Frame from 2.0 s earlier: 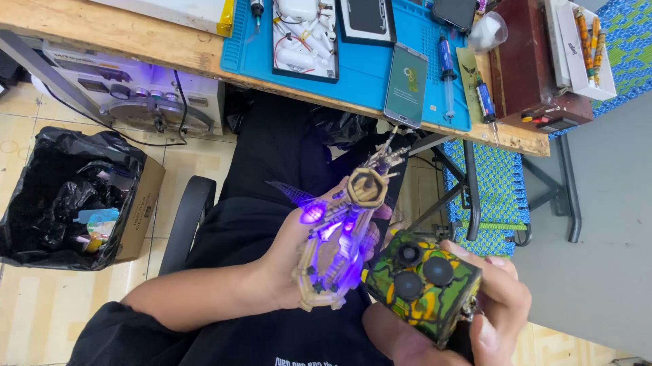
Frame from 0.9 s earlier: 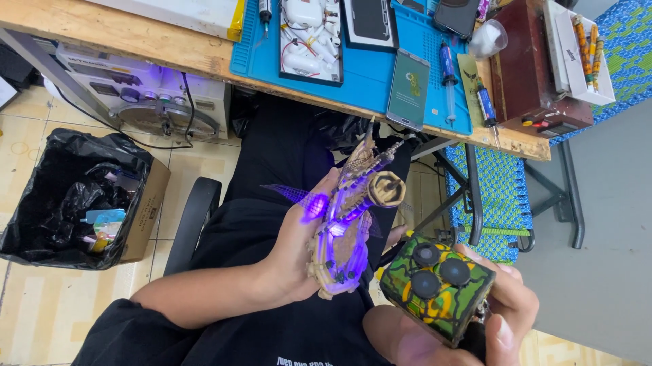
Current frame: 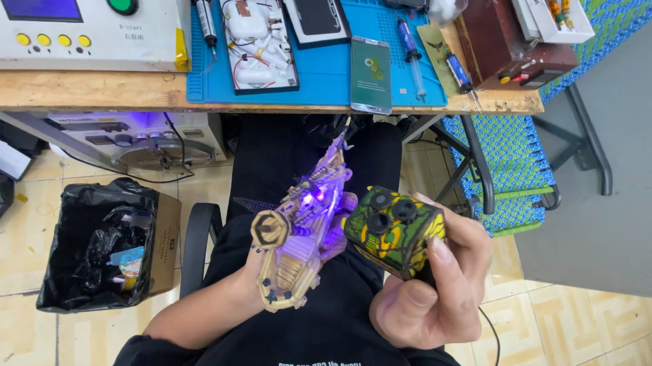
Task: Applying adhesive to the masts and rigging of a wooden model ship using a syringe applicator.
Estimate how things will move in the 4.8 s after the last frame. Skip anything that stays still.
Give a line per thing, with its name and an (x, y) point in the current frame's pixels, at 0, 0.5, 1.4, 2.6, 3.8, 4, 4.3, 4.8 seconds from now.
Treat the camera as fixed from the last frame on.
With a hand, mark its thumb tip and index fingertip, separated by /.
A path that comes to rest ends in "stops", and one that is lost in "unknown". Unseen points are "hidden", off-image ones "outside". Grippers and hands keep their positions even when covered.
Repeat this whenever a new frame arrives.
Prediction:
green and yellow camouflage UV lamp: (395, 232) (396, 219) (366, 245) (384, 216) (389, 241) (381, 253) (378, 255) (387, 237)
left hand: (306, 199)/(349, 178) (310, 197)/(343, 178) (315, 196)/(338, 168) (308, 195)/(332, 167) (309, 206)/(332, 170) (307, 195)/(336, 171) (297, 194)/(322, 175) (303, 184)/(340, 195)
right hand: (424, 291)/(435, 245) (414, 265)/(414, 225) (392, 294)/(384, 252) (404, 256)/(404, 216) (415, 293)/(411, 249) (417, 310)/(410, 265) (416, 313)/(412, 266) (418, 283)/(420, 240)

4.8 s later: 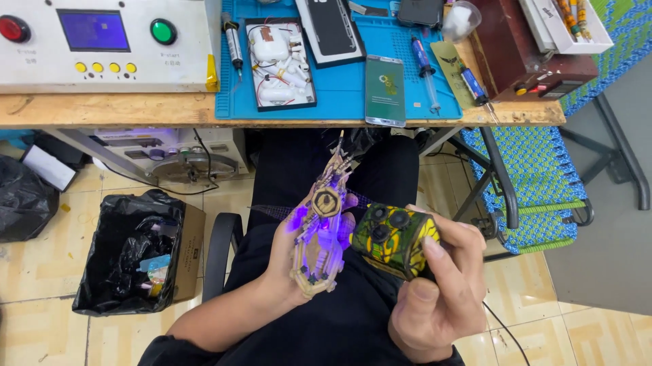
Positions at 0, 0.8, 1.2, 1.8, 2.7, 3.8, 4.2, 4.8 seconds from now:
green and yellow camouflage UV lamp: (394, 240) (398, 220) (391, 216) (397, 223) (384, 250) (401, 222) (401, 230) (383, 253)
left hand: (317, 193)/(353, 203) (320, 201)/(350, 187) (329, 201)/(352, 195) (323, 199)/(351, 182) (316, 191)/(335, 207) (322, 208)/(356, 188) (348, 234)/(359, 190) (310, 205)/(355, 187)
right hand: (423, 284)/(426, 244) (422, 258)/(423, 219) (407, 252)/(404, 218) (418, 259)/(416, 224) (421, 295)/(420, 255) (418, 268)/(422, 234) (427, 277)/(428, 240) (418, 300)/(414, 265)

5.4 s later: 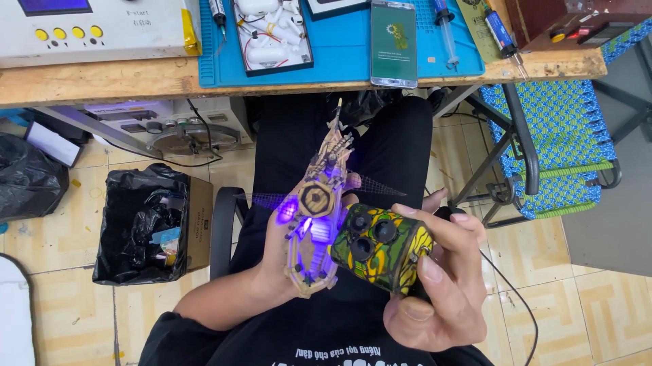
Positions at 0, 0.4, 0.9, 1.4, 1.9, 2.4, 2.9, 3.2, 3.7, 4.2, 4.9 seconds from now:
wooden model ship: (318, 213) (321, 219) (316, 216) (317, 212) (317, 215) (326, 211) (335, 220) (330, 225) (330, 222) (328, 238) (337, 244)
green and yellow camouflage UV lamp: (382, 248) (398, 233) (403, 228) (402, 221) (399, 247) (409, 262) (446, 228) (446, 225) (426, 244) (413, 256) (440, 257)
left hand: (312, 186)/(342, 174) (304, 195)/(357, 200) (314, 185)/(355, 162) (328, 187)/(366, 169) (320, 185)/(355, 158) (286, 171)/(323, 146) (276, 184)/(315, 152) (271, 188)/(307, 157) (271, 183)/(308, 153) (323, 180)/(358, 178) (314, 221)/(388, 283)
right hand: (418, 303)/(420, 263) (429, 282)/(436, 239) (432, 283)/(440, 238) (432, 273)/(435, 225) (440, 300)/(445, 255) (455, 327)/(477, 283) (480, 285)/(510, 238) (481, 273)/(505, 225) (434, 291)/(454, 306) (451, 323)/(471, 288) (492, 334)/(510, 284)

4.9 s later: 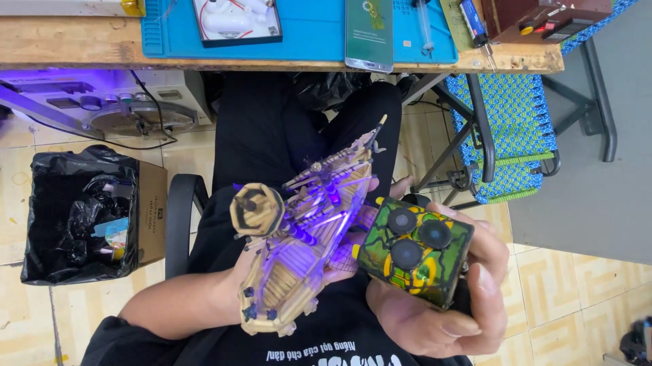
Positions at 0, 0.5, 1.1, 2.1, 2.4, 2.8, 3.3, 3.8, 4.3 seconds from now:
wooden model ship: (304, 234) (307, 224) (300, 219) (295, 225) (297, 219) (270, 206) (255, 225) (236, 235) (250, 118)
green and yellow camouflage UV lamp: (416, 252) (390, 240) (380, 262) (407, 219) (432, 234) (538, 267) (539, 250) (538, 213) outside
left hand: (279, 209)/(356, 271) (300, 194)/(355, 212) (295, 186)/(337, 170) (270, 214)/(346, 249) (307, 193)/(358, 174) (298, 183)/(348, 168) (260, 216)/(345, 198) (308, 200)/(333, 220) (240, 54)/(292, 63)
right hand: (468, 332)/(486, 280) (452, 314)/(460, 257) (366, 248)/(435, 288) (447, 289)/(453, 236) (494, 328)/(517, 259) (492, 241)/(602, 320) (568, 300)/(595, 235) (577, 262)/(605, 213) outside

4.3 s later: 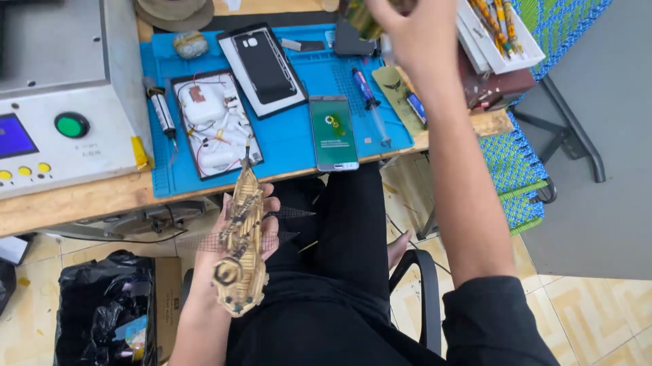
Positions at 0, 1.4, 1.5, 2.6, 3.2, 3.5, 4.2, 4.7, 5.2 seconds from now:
wooden model ship: (242, 244) (240, 78) (244, 81) (281, 105) (270, 99) (231, 132) (226, 178) (223, 182) (256, 144)
green and yellow camouflage UV lamp: (369, 14) outside stops
left hand: (229, 197)/(273, 191) (209, 97)/(184, 67) (214, 100)/(193, 70) (239, 118)/(213, 96) (222, 121)/(216, 118) (180, 103)/(208, 74) (183, 130)/(204, 89) (177, 151)/(200, 97) (206, 100)/(211, 75)
right hand: outside (321, 84)/(314, 47) (322, 86)/(311, 74) (368, 99)/(331, 135) (350, 89)/(322, 114) (292, 183)/(303, 148) (299, 260)/(308, 195) (300, 261)/(305, 195) (336, 176)/(329, 151)

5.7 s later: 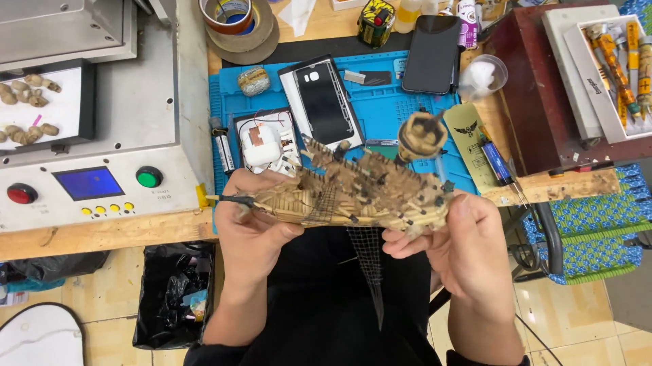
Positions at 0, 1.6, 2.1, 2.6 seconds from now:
wooden model ship: (346, 198) (313, 61) (291, 22) (301, 20)
green and yellow camouflage UV lamp: (376, 22) hidden hidden (364, 16)
left hand: (296, 227)/(277, 198) (302, 87)/(283, 67) (274, 44)/(260, 39) (279, 44)/(258, 37)
right hand: (455, 201)/(404, 224) (413, 33)/(387, 47) unknown

